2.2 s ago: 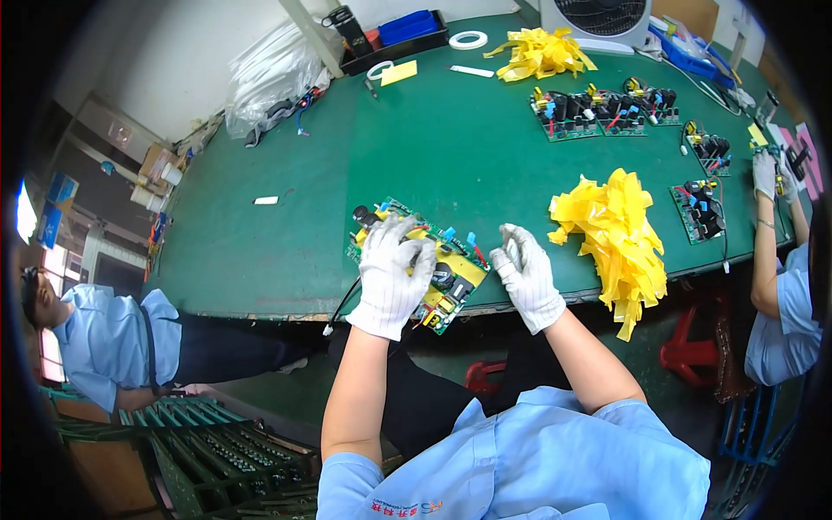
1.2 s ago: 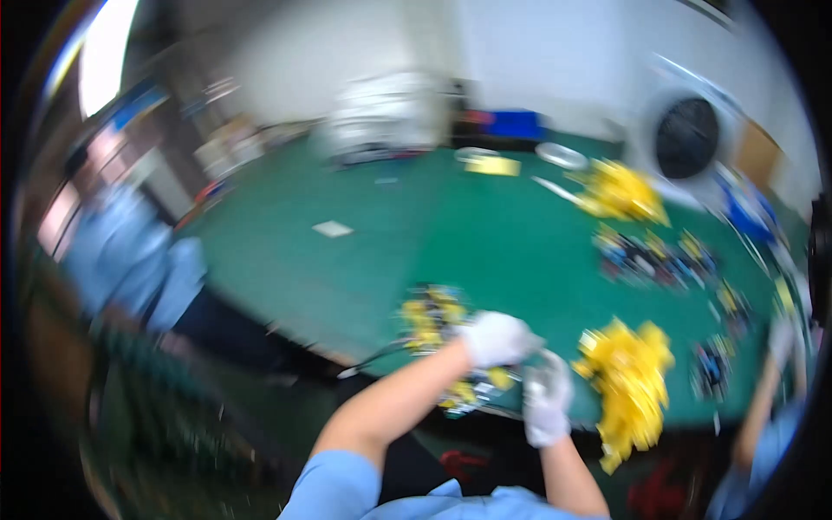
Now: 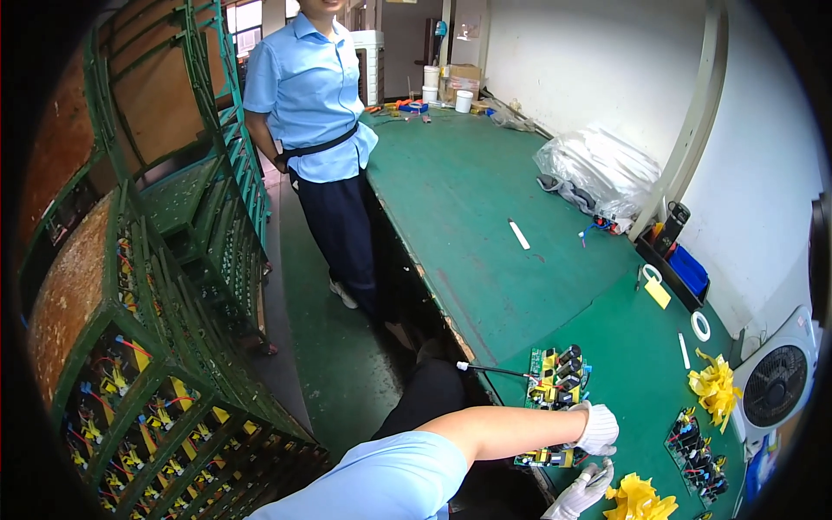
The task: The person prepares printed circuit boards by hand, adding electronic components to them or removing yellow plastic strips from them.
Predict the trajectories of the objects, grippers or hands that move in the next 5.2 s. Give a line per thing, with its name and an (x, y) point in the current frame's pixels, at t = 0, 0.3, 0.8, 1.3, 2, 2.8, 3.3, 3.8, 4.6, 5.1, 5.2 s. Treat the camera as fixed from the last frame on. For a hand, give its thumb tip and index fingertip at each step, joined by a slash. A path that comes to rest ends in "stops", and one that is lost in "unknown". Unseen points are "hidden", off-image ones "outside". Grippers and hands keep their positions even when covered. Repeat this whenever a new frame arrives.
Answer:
green circuit board with capacitors and cable: (551, 445) (552, 444) (551, 444) (548, 445) (541, 457) (533, 462) (544, 458) (541, 456) (544, 459) (541, 456) (548, 456)
green circuit board with capacitors and cable: (558, 378) (559, 377) (559, 375) (560, 375) (540, 383) (531, 390) (549, 387) (551, 385) (554, 387) (551, 385) (559, 386)
flat metal blade with white handle: hidden hidden hidden hidden hidden hidden (568, 483) (548, 481) (555, 479) (562, 465) (567, 462)
left hand: (611, 452)/(592, 442) (611, 451)/(593, 442) (613, 448)/(594, 438) (582, 448)/(565, 433) (584, 448)/(561, 440) (596, 443)/(581, 433) (603, 432)/(589, 425) (600, 430)/(586, 422) (600, 431)/(585, 426) (592, 430)/(582, 425) (597, 427)/(598, 421)
right hand: (590, 465)/(607, 456) (592, 464)/(607, 457) (592, 461)/(606, 453) (593, 463)/(606, 456) (595, 464)/(607, 457) (593, 484)/(603, 476) (562, 492)/(575, 485) (544, 495)/(555, 483) (552, 492)/(560, 481) (558, 483)/(563, 465) (562, 479)/(566, 462)

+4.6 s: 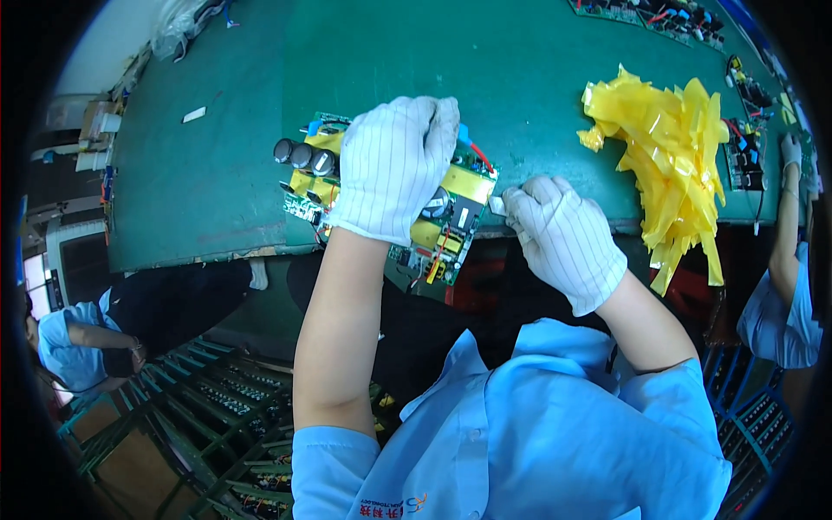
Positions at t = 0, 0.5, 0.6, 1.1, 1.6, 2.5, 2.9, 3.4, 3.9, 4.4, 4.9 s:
green circuit board with capacitors and cable: (446, 221) (440, 219) (443, 215) (451, 217) (452, 206) (455, 199) (459, 201) (460, 199) (457, 208) (445, 213) (436, 218)
green circuit board with capacitors and cable: (322, 169) (321, 171) (322, 164) (339, 159) (336, 164) (339, 162) (341, 162) (339, 161) (337, 166) (331, 171) (316, 189)
flat metal blade with white handle: (502, 208) (487, 183) (484, 175) hidden hidden hidden hidden hidden hidden hidden hidden
left hand: (455, 107)/(435, 123) (447, 117)/(433, 126) (444, 110)/(438, 100) (464, 106)/(456, 98) (457, 100)/(448, 107) (463, 93)/(446, 115) (467, 93)/(447, 118) (466, 91)/(450, 120) (472, 94)/(451, 128) (463, 98)/(444, 123) (362, 111)/(362, 115)
right hand: (522, 222)/(510, 203) (513, 204)/(486, 181) (509, 198)/(484, 176) (519, 181)/(498, 163) (508, 172)/(489, 149) (512, 167)/(492, 146) (505, 158)/(490, 135) (509, 155)/(491, 132) (518, 164)/(508, 142) (509, 164)/(486, 152) (498, 179)/(478, 164)

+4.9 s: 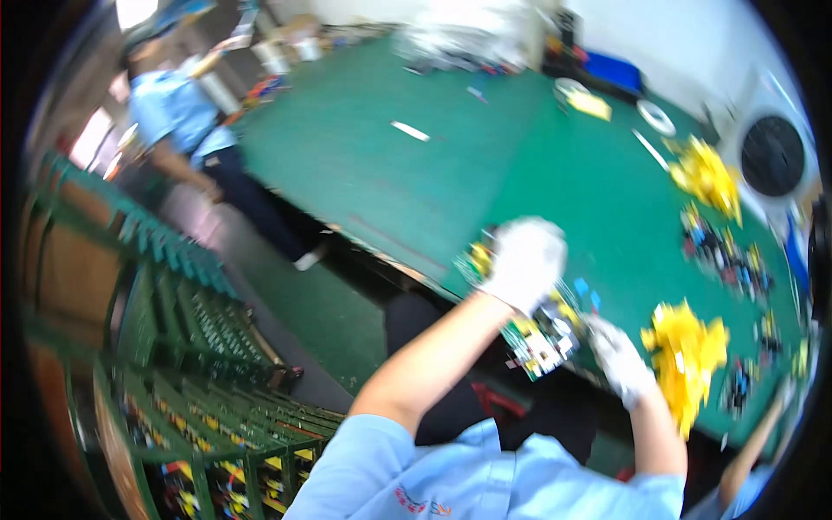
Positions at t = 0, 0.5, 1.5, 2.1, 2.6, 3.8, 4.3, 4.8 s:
green circuit board with capacitors and cable: (490, 266) (494, 262) (510, 273) (512, 272) (506, 273) (524, 272) (503, 271) (510, 264)
yellow plastic strip: hidden (557, 291) (548, 266) (571, 252) (552, 264) (736, 313) (708, 260) (677, 216)
flat metal blade with white handle: hidden (579, 321) (577, 291) (605, 261) (579, 291) (770, 346) hidden hidden
left hand: (554, 248)/(550, 249) (549, 250)/(552, 234) (517, 208)/(536, 203) (534, 252)/(546, 224) (514, 246)/(535, 228) (554, 254)/(546, 203) (580, 311)/(580, 267) (627, 311)/(631, 222)
right hand: (592, 336)/(582, 322) (584, 327)/(566, 314) (590, 295)/(561, 278) (619, 265)/(593, 250) (591, 296)/(566, 272) (775, 356)/(769, 311) unknown

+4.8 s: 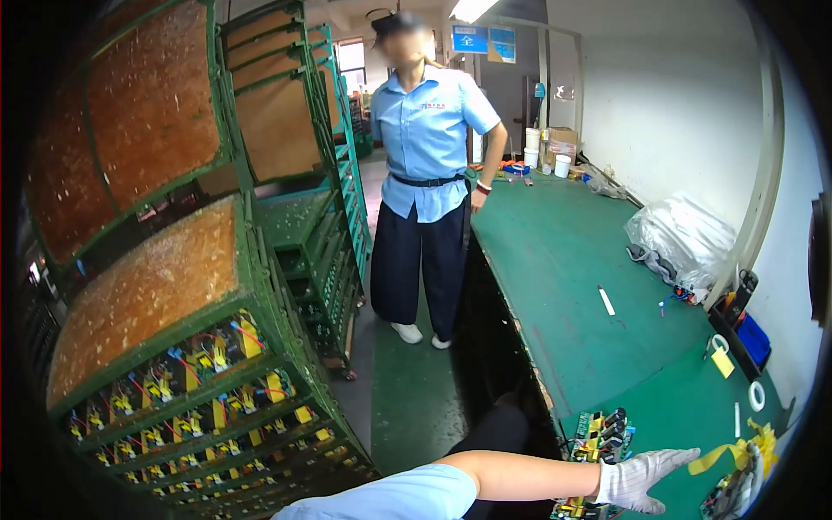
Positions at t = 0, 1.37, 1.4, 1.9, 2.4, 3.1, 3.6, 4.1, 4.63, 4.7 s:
left hand: (649, 506)/(694, 446) (706, 512)/(738, 488) unknown

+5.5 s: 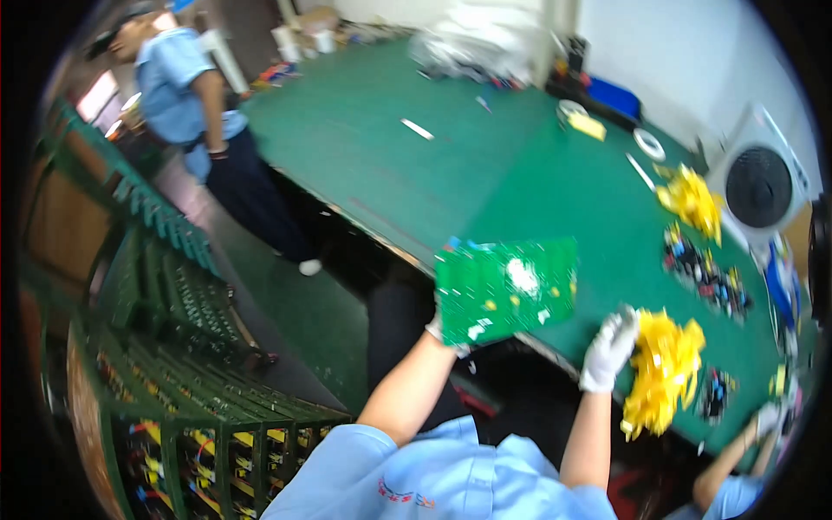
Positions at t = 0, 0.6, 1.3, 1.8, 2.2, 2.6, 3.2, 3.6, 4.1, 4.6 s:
green circuit board with capacitors and cable: (473, 295) hidden hidden (482, 291) (470, 270) (491, 261) (508, 282) (502, 284) (500, 273) (499, 273)
green circuit board with capacitors and cable: (542, 282) hidden hidden (545, 254) (545, 277) (553, 279) (559, 287) (550, 298) (552, 289) (551, 287)
flat metal blade with white handle: hidden (507, 323) (562, 308) hidden hidden hidden hidden hidden hidden hidden
right hand: (610, 322)/(625, 308) (506, 329)/(513, 320) (560, 313)/(572, 298) (570, 290)/(602, 253) (559, 259)/(559, 241) (551, 252)/(558, 250) (555, 250)/(559, 246) (544, 246)/(544, 244) (543, 251)/(544, 248) (539, 243)/(539, 243)

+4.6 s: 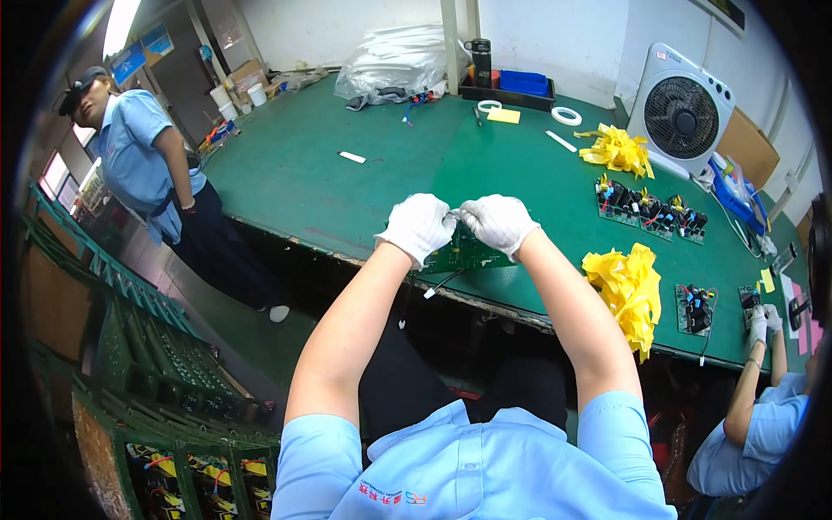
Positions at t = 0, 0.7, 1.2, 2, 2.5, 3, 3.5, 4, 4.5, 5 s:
green circuit board with capacitors and cable: (438, 253) (429, 234) (351, 175) (366, 186) (402, 212) stops
green circuit board with capacitors and cable: (487, 251) (487, 234) (524, 183) (488, 239) (480, 238) (492, 248) (497, 281) (482, 280) stops
flat metal blade with white handle: hidden hidden (551, 263) (551, 263) (548, 262) (546, 261) (531, 277) (513, 296) (505, 293) (510, 288)
left hand: (453, 218)/(437, 222) (452, 190)/(435, 200) (316, 129)/(322, 149) (349, 171)/(348, 189) (408, 233)/(404, 223) (514, 248)/(502, 239) (517, 271)/(500, 273) (505, 242)/(503, 238) (505, 242)/(499, 240) (506, 242)/(497, 245)
right hand: (461, 214)/(464, 216) (461, 191)/(471, 199) (537, 130)/(539, 139) (456, 264)/(457, 247) (524, 247)/(531, 229) (554, 272)/(552, 267) (554, 296)/(558, 281) (521, 310)/(523, 292) (513, 308)/(512, 296) (516, 302)/(518, 292)

